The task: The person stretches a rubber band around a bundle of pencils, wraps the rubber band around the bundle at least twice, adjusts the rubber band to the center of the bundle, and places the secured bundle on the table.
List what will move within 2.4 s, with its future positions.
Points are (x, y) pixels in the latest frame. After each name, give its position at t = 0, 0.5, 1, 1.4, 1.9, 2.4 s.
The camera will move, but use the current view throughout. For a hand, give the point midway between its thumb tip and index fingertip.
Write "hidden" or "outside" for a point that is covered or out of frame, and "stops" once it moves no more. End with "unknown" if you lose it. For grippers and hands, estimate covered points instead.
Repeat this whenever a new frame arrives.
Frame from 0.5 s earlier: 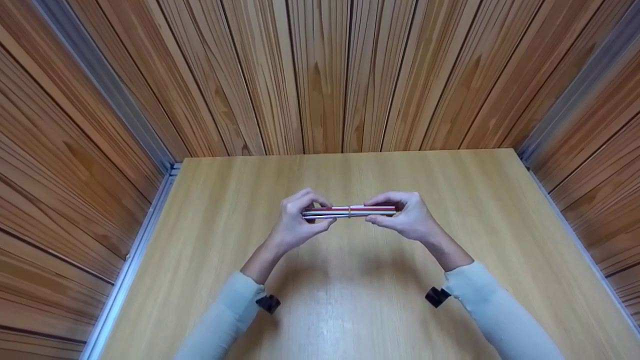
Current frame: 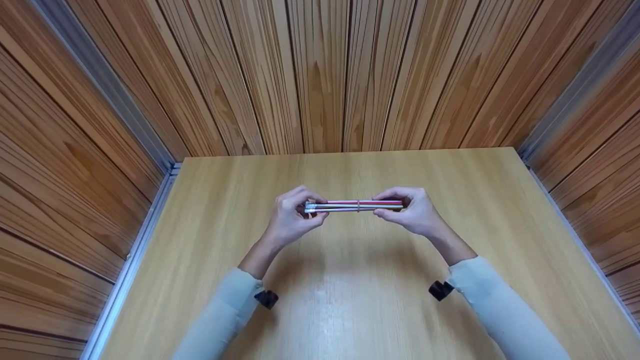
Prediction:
rubber-banded bundle of pencils: (354, 206) (354, 200) (351, 211) (348, 220) (345, 225) (345, 226)
left hand: (330, 209) (331, 203) (330, 215) (328, 222) (325, 228) (324, 229)
right hand: (379, 208) (376, 202) (371, 212) (370, 219) (369, 225) (369, 226)

